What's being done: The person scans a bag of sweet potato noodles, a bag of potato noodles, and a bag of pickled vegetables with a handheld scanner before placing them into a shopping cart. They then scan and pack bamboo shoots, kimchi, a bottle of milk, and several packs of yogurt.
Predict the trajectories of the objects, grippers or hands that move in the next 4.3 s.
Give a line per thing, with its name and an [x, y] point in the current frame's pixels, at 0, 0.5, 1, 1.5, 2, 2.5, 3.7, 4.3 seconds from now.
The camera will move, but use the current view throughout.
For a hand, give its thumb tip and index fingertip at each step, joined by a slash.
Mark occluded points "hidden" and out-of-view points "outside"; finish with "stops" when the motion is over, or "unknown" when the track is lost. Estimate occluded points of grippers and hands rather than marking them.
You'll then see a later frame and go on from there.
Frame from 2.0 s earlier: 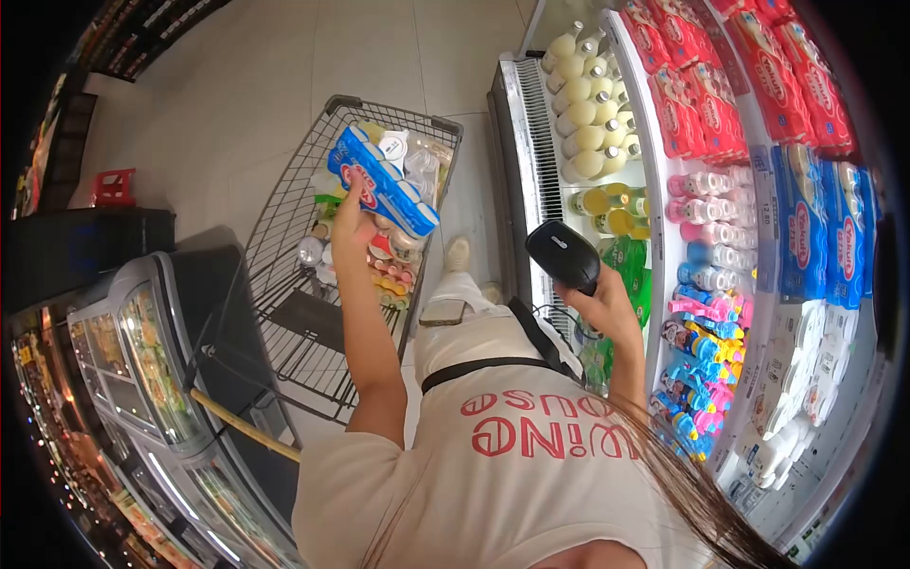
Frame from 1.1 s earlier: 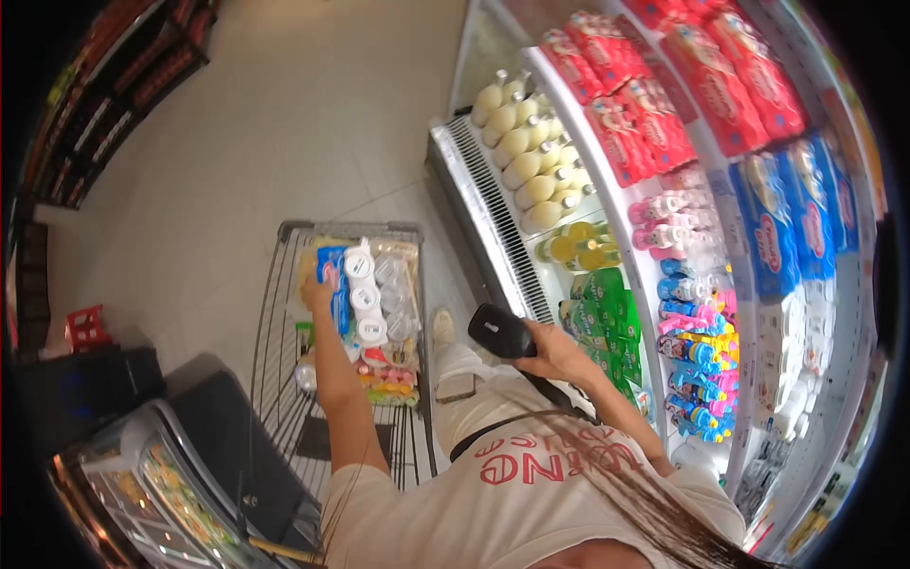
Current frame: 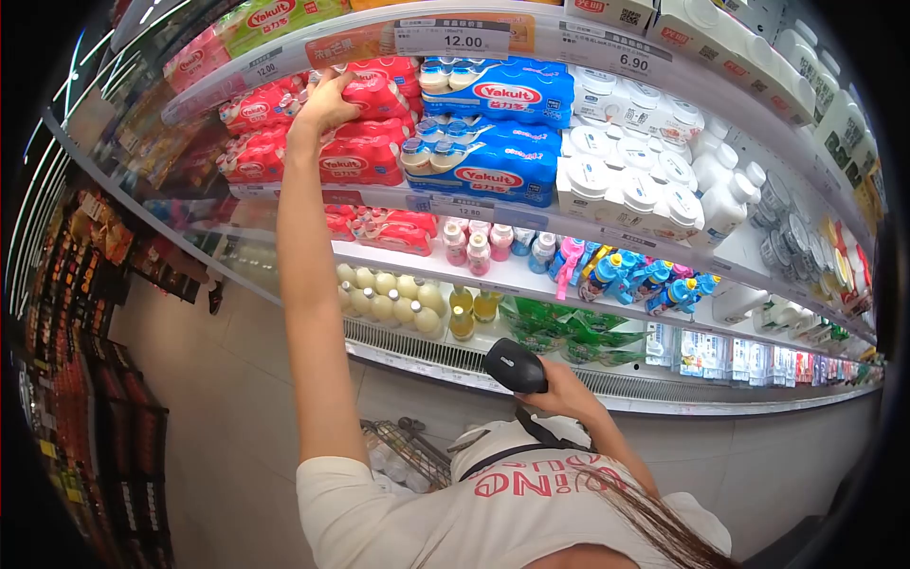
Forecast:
black handheld barcode scanner: [515, 366] [501, 370] [489, 341] [465, 399] [488, 349] [492, 366] [489, 363] [436, 419]
red Yakult multipack: [364, 90] [340, 169] [340, 391] [357, 436] [345, 356] [337, 339] [360, 93] [360, 93]
left hand: [354, 108]/[355, 73] [325, 174]/[311, 144] [307, 434]/[315, 421] [321, 470]/[341, 452] [345, 383]/[327, 353] [328, 344]/[311, 327] [337, 141]/[308, 126] [383, 512]/[389, 521]
right hand: [521, 399]/[517, 368] [515, 402]/[509, 375] [503, 388]/[486, 350] [503, 416]/[468, 385] [503, 385]/[487, 358] [504, 399]/[492, 372] [501, 393]/[492, 364] [455, 434]/[446, 421]

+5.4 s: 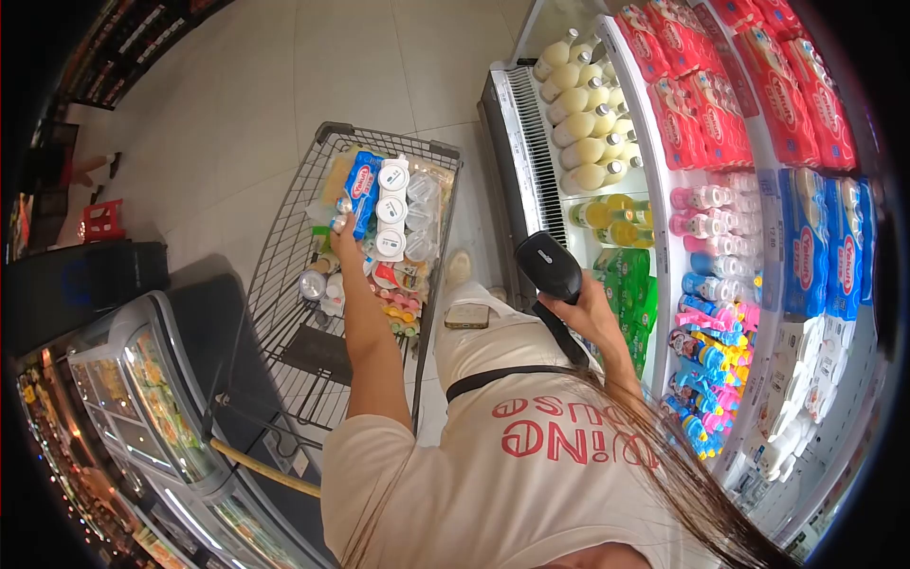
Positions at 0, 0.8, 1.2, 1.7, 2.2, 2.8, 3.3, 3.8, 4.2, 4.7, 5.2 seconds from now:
black handheld barcode scanner: [549, 266] [648, 276] [674, 315] [649, 319] [632, 305] [630, 298] [732, 325] [754, 381] [782, 435] [829, 381] [824, 381]
blue Yakult multipack: [360, 192] [530, 137] [543, 136] [567, 161] [578, 157] [548, 130] [698, 183] [797, 295] [843, 288] [842, 245] [846, 268]
left hand: [353, 214]/[343, 215] [418, 180]/[430, 153] [554, 167]/[623, 180] [572, 185]/[633, 214] [592, 193]/[628, 220] [568, 173]/[608, 200] [615, 170]/[601, 130] [761, 286]/[761, 213] [841, 254]/[843, 211] [854, 210]/[857, 190] [823, 246]/[843, 220]
right hand: [544, 301]/[553, 273] [620, 312]/[636, 277] [644, 353]/[672, 308] [630, 366]/[647, 325] [622, 354]/[635, 314] [626, 343]/[639, 307] [705, 339]/[720, 311] [733, 387]/[752, 362] [772, 432]/[790, 404] [819, 370]/[826, 364] [813, 368]/[820, 357]

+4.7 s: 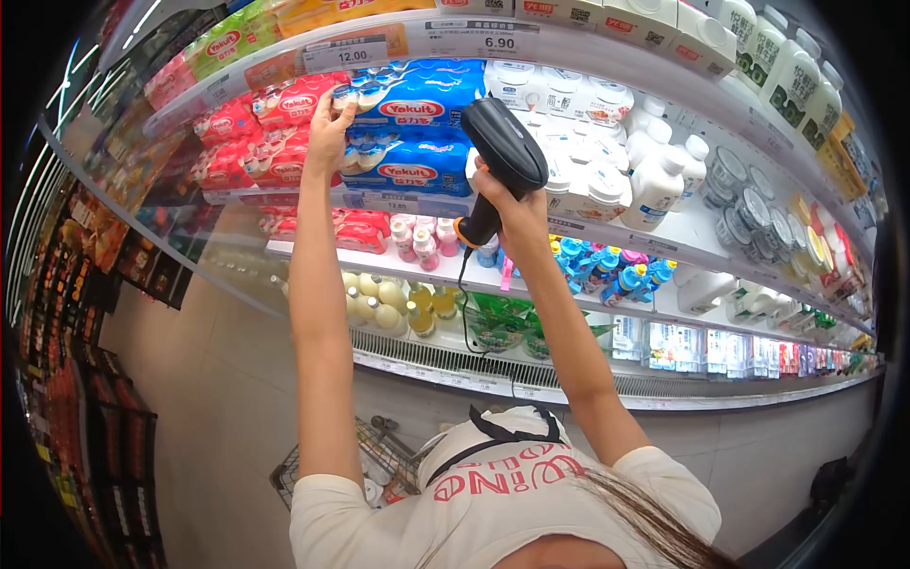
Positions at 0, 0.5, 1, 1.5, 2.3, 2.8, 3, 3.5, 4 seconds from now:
black handheld barcode scanner: [503, 147] [471, 182] [383, 406] [374, 419] [370, 409] [375, 433] [373, 426] [533, 299] [656, 219]
white three-cup yogurt pack: [327, 472] [327, 472] [327, 472] [310, 488] [264, 442] [281, 406] [290, 395] [377, 248] [537, 159]
left hand: [354, 101]/[347, 85] [346, 192]/[318, 168] [357, 487]/[346, 497] [347, 478]/[330, 484] [273, 434]/[282, 390] [282, 397]/[302, 356] [288, 388]/[318, 346] [403, 259]/[357, 241] [575, 174]/[545, 158]
right hand: [474, 181]/[483, 157] [444, 216]/[449, 191] [396, 429]/[393, 417] [388, 440]/[381, 426] [387, 439]/[367, 408] [405, 441]/[385, 419] [403, 435]/[380, 411] [493, 337]/[498, 288] [617, 239]/[628, 221]

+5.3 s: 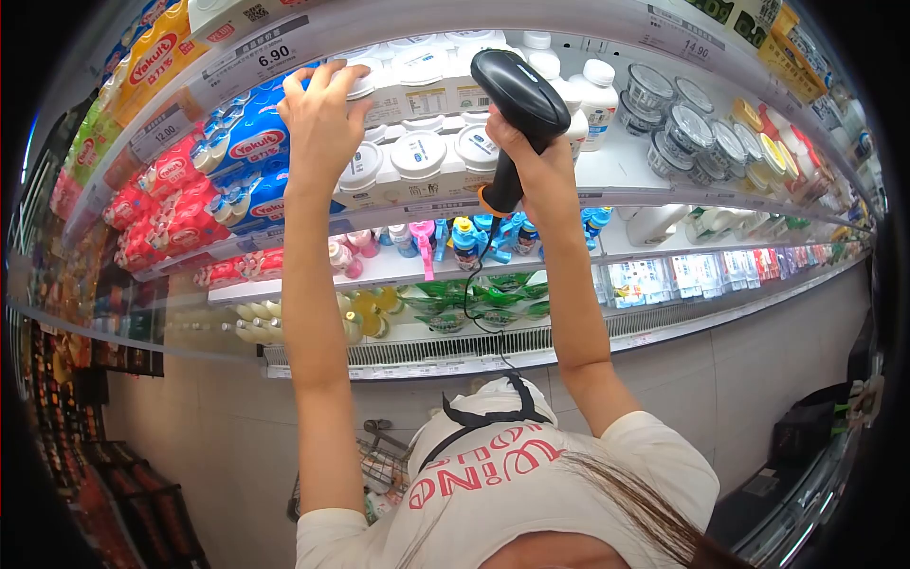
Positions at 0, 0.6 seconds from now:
black handheld barcode scanner: [519, 97] [570, 122]
white three-cup yogurt pack: [421, 80] [445, 74]
left hand: [367, 105]/[360, 71] [410, 107]/[393, 56]
right hand: [495, 120]/[497, 108] [544, 140]/[544, 113]

